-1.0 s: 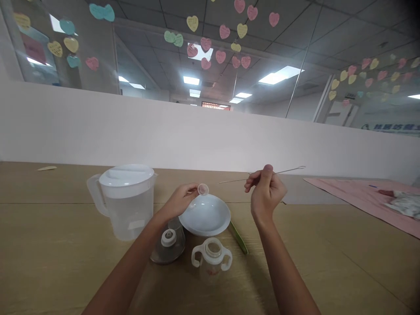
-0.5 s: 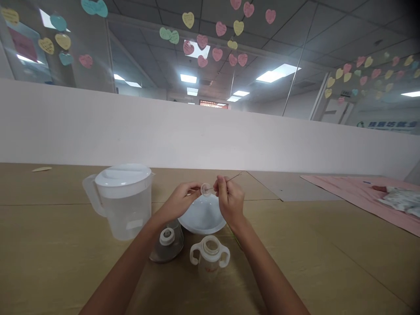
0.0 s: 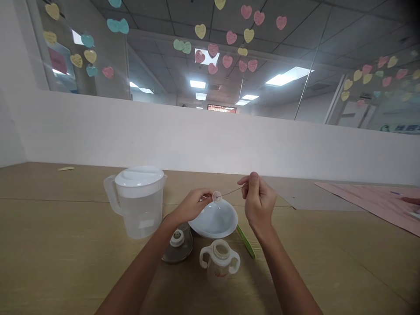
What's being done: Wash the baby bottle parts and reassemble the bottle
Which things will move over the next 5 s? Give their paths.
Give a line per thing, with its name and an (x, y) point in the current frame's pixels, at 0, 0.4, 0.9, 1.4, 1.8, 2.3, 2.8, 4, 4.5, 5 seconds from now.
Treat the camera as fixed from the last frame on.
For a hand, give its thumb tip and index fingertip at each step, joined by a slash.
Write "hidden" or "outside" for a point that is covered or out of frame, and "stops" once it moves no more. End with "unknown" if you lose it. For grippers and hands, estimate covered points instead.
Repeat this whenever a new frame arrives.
clear straw with round disc and weight: (215, 197) (208, 189) (215, 192) (220, 192) (218, 196) (226, 191) (225, 196) (223, 194) (221, 197) (217, 198)
thin wire straw brush: (236, 189) (238, 181) (237, 187) (229, 190) (223, 193) (228, 190) (220, 204) (233, 187) (254, 177) (252, 178)
left hand: (217, 196)/(219, 202) (209, 191)/(212, 192) (214, 193)/(220, 196) (219, 192)/(225, 192) (207, 184)/(212, 183) (217, 204)/(225, 200) (221, 214)/(216, 187) (222, 197)/(222, 206) (220, 199)/(219, 210) (217, 199)/(219, 207)
right hand: (255, 175)/(239, 186) (245, 175)/(231, 184) (255, 172)/(254, 193) (225, 184)/(226, 200) (235, 176)/(242, 194) (237, 175)/(247, 192) (238, 176)/(247, 192) (237, 175)/(245, 193) (259, 172)/(265, 187) (249, 179)/(256, 191)

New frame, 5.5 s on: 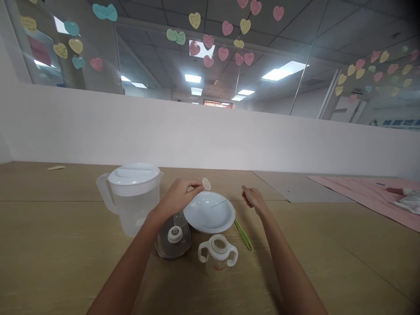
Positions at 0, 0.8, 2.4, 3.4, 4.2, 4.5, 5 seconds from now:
clear straw with round disc and weight: (204, 185) (211, 190) (220, 199) (218, 222) (221, 239) stops
thin wire straw brush: (226, 200) (209, 218) stops
white screw collar with nipple: (175, 234) (175, 234) hidden (182, 214) (213, 203) (219, 199) (223, 199)
left hand: (203, 186)/(208, 190) (212, 190)/(210, 199) unknown
right hand: (241, 187)/(244, 195) (218, 191)/(212, 186) (217, 189)/(215, 190) (214, 216)/(209, 218) (210, 215)/(203, 185) (215, 214)/(207, 184) (217, 203)/(206, 191)

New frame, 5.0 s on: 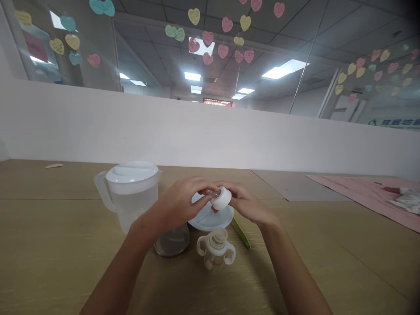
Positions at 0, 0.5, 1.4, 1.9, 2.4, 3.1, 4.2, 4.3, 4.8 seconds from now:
white screw collar with nipple: (220, 198) (217, 190) (224, 184) (223, 184) (225, 186) (225, 190) (225, 222) (222, 225) (217, 239)
left hand: (211, 196)/(221, 194) (211, 189)/(208, 194) (212, 184)/(217, 186) (214, 184)/(217, 187) (216, 188)/(210, 188) (215, 190)/(216, 194) (210, 234)/(216, 210) (212, 244)/(219, 223) (210, 257)/(215, 243)
right hand: (215, 201)/(204, 190) (219, 204)/(211, 177) (213, 193)/(215, 175) (213, 191)/(214, 176) (218, 193)/(217, 178) (216, 197)/(214, 183) (221, 235)/(220, 227) (223, 240)/(217, 230) (222, 234)/(214, 238)

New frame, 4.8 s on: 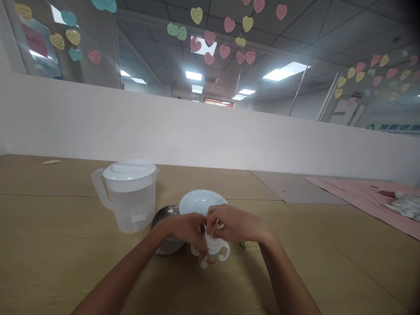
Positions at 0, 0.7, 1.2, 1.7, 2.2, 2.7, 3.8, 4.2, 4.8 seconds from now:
clear bottle cap: hidden (176, 220) (176, 220) (176, 220) (176, 220) (176, 218) (210, 229) stops
baby bottle with white handles: (211, 251) (211, 251) (206, 245) (206, 245) (206, 249) (205, 250) (207, 250) (206, 255) (204, 257)
left hand: (206, 256)/(211, 242) (217, 259)/(212, 229) (213, 252)/(205, 223) (214, 255)/(207, 226) (200, 252)/(199, 225) (178, 221)/(177, 215) (208, 245)/(210, 221) (203, 245)/(204, 219) (203, 253)/(203, 226)
right hand: (218, 233)/(210, 237) (224, 230)/(208, 241) (205, 231)/(208, 222) (213, 240)/(208, 218) (205, 242)/(208, 224) (204, 245)/(210, 220) (204, 245)/(213, 219) (202, 243)/(212, 216) (202, 240)/(214, 218)

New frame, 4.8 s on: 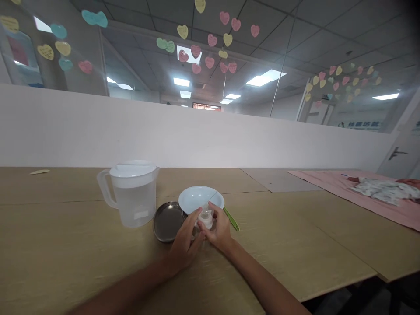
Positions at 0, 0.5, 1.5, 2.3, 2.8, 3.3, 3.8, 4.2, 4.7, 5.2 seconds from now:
white screw collar with nipple: (206, 219) (206, 219) (209, 221) (209, 223) (210, 224) (210, 224) (205, 219) (206, 220) (206, 218) (218, 198)
clear bottle cap: (206, 214) (205, 214) (209, 215) (214, 205) (211, 207) (210, 209) hidden hidden hidden hidden
left hand: (203, 232)/(201, 211) (203, 230)/(201, 210) (209, 242)/(203, 213) (209, 242)/(206, 216) (210, 243)/(207, 217) (211, 243)/(208, 216) (207, 240)/(201, 210) (206, 242)/(201, 210) (206, 241)/(200, 210) (208, 223)/(202, 202)
right hand: (201, 223)/(210, 204) (200, 223)/(208, 204) (207, 221)/(210, 204) (220, 209)/(214, 196) (218, 210)/(208, 202) (217, 204)/(209, 208) (203, 225)/(206, 215) (215, 213)/(211, 200) (215, 214)/(214, 199) (218, 203)/(217, 195)

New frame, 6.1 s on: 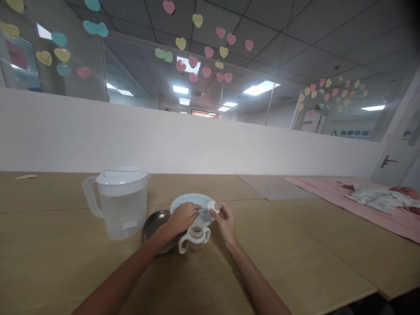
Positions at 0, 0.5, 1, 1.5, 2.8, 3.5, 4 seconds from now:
white screw collar with nipple: (213, 207) (206, 212) (199, 204) (186, 217) stops
translucent pitcher with white lid: (122, 202) (122, 202) (122, 202) (122, 202) hidden (142, 185) (153, 187)
left hand: (200, 212)/(204, 209) (214, 218)/(212, 208) (204, 211)/(202, 203) (186, 218)/(186, 210) unknown
right hand: (212, 210)/(214, 201) (212, 210)/(208, 204) (216, 208)/(212, 207) (208, 216)/(205, 216) (207, 219)/(206, 228) (212, 216)/(205, 222) (209, 222)/(204, 229)

